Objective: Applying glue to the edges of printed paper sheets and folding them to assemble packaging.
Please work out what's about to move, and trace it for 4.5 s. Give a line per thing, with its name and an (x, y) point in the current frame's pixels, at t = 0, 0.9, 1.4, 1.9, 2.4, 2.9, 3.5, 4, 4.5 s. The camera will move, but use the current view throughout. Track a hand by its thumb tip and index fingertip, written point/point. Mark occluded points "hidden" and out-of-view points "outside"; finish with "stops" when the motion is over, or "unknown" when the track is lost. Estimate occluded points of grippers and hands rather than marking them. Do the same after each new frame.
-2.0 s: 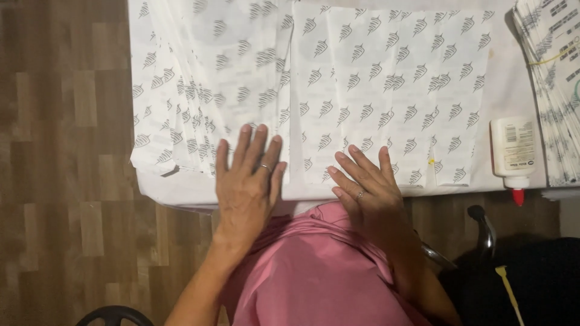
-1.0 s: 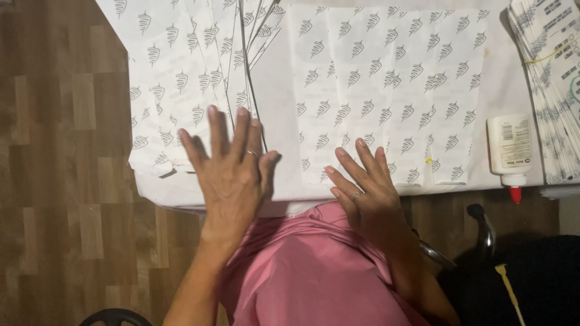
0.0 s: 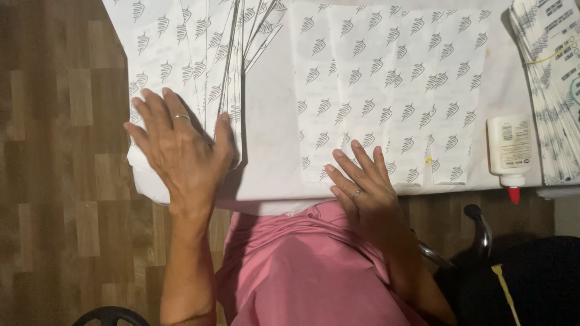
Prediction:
stack of leaf-printed paper sheets: (181, 68) (134, 95) (134, 95) (134, 95) (134, 95) (134, 95) (134, 95) (134, 95) (159, 72)
leaf-printed white paper sheet: hidden (274, 71) (281, 115) stops
leaf-printed white paper sheet: hidden (229, 72) (232, 83) (213, 79) (252, 96) (252, 96) (260, 95) (256, 92) (256, 92)
left hand: (222, 114)/(163, 91) (285, 146)/(281, 134) (271, 162)/(266, 141) (254, 163)/(237, 144) (268, 181)/(261, 161) (282, 196)/(280, 172) (278, 188)/(268, 162) (237, 144)/(177, 95) (214, 136)/(172, 84)
right hand: (336, 186)/(327, 171) (333, 189)/(326, 166) (332, 190)/(325, 168) (330, 188)/(323, 166) (295, 203)/(287, 174) (295, 198)/(290, 175) (290, 195)/(293, 180) (295, 191)/(294, 179) (295, 190)/(294, 178)

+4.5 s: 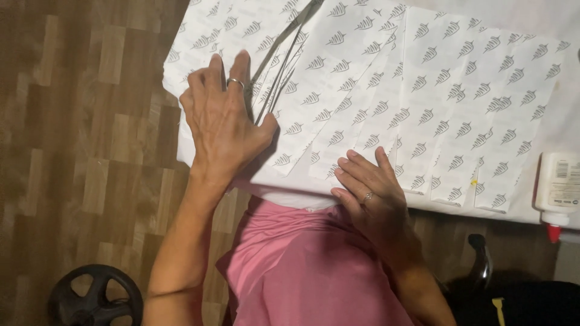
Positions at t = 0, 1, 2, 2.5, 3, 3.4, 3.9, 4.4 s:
leaf-printed white paper sheet: (324, 80) (324, 80) (324, 80) (353, 107) (357, 110) stops
leaf-printed white paper sheet: hidden (319, 80) (327, 79) (321, 88) (316, 96) (321, 96) (363, 96) (363, 96)
left hand: (268, 116)/(241, 56) (329, 197)/(337, 173) (317, 186)/(317, 168) (285, 185)/(292, 165) (285, 180)/(288, 175) (296, 181)/(290, 172) (302, 187)/(320, 178) (505, 205)/(503, 200)
right hand: (335, 186)/(337, 173) (333, 197)/(339, 175) (342, 183)/(340, 180) (284, 189)/(294, 175) (290, 186)/(296, 181) (296, 182)/(302, 183) (476, 195)/(466, 190) (550, 212)/(578, 194)

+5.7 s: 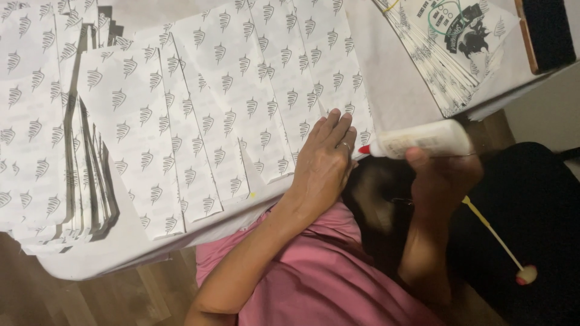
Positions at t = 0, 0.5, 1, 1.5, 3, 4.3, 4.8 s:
white glue bottle with red nozzle: (421, 141) (445, 142) (438, 135) (448, 135) (408, 141) (372, 159) (369, 159)
left hand: (351, 159)/(351, 132) (358, 146)/(352, 132) (341, 137)/(350, 135) (361, 148)/(348, 138) (344, 136)/(352, 132) (320, 178)/(309, 146) (303, 158)/(310, 148)
right hand: (407, 146)/(424, 144) (438, 153)/(446, 154) (433, 143)/(443, 136) (446, 140)/(453, 125) (409, 137)/(416, 142) (361, 164)/(387, 155) (355, 161)/(384, 154)

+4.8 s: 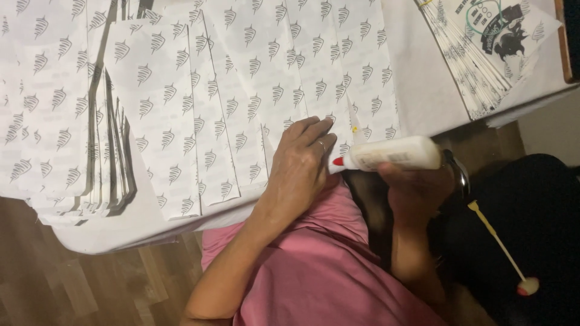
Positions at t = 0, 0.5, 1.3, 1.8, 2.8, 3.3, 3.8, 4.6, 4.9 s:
white glue bottle with red nozzle: (393, 154) (448, 146) (435, 147) (364, 151) (374, 150) (426, 147) (422, 144) (383, 147) (379, 146)
left hand: (326, 148)/(334, 138) (321, 164)/(333, 143) (303, 155)/(302, 148) (307, 178)/(301, 149) (296, 159)/(303, 148) (290, 172)/(307, 151) (251, 169)/(250, 164) (254, 181)/(271, 155) (253, 180)/(252, 162)
right hand: (376, 155)/(406, 151) (447, 149)/(445, 175) (440, 149)/(439, 168) (350, 161)/(385, 142) (365, 157)/(394, 146) (426, 152)/(417, 166) (420, 149)/(431, 119) (381, 153)/(390, 122) (378, 148)/(384, 125)

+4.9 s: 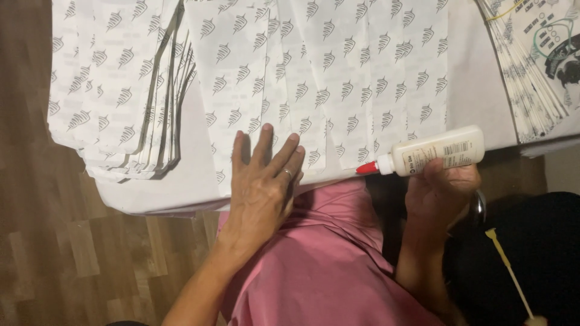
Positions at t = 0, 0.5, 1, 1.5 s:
white glue bottle with red nozzle: (431, 154) (427, 151) (436, 148) (447, 151)
leaf-printed white paper sheet: (275, 96) (267, 107) stops
left hand: (299, 168)/(302, 150) (312, 177)/(312, 151) (317, 176)/(313, 174) (317, 171)/(315, 169)
right hand: (432, 155)/(437, 135) (426, 158)/(436, 129) (438, 149)/(433, 153) (444, 161)/(449, 138)

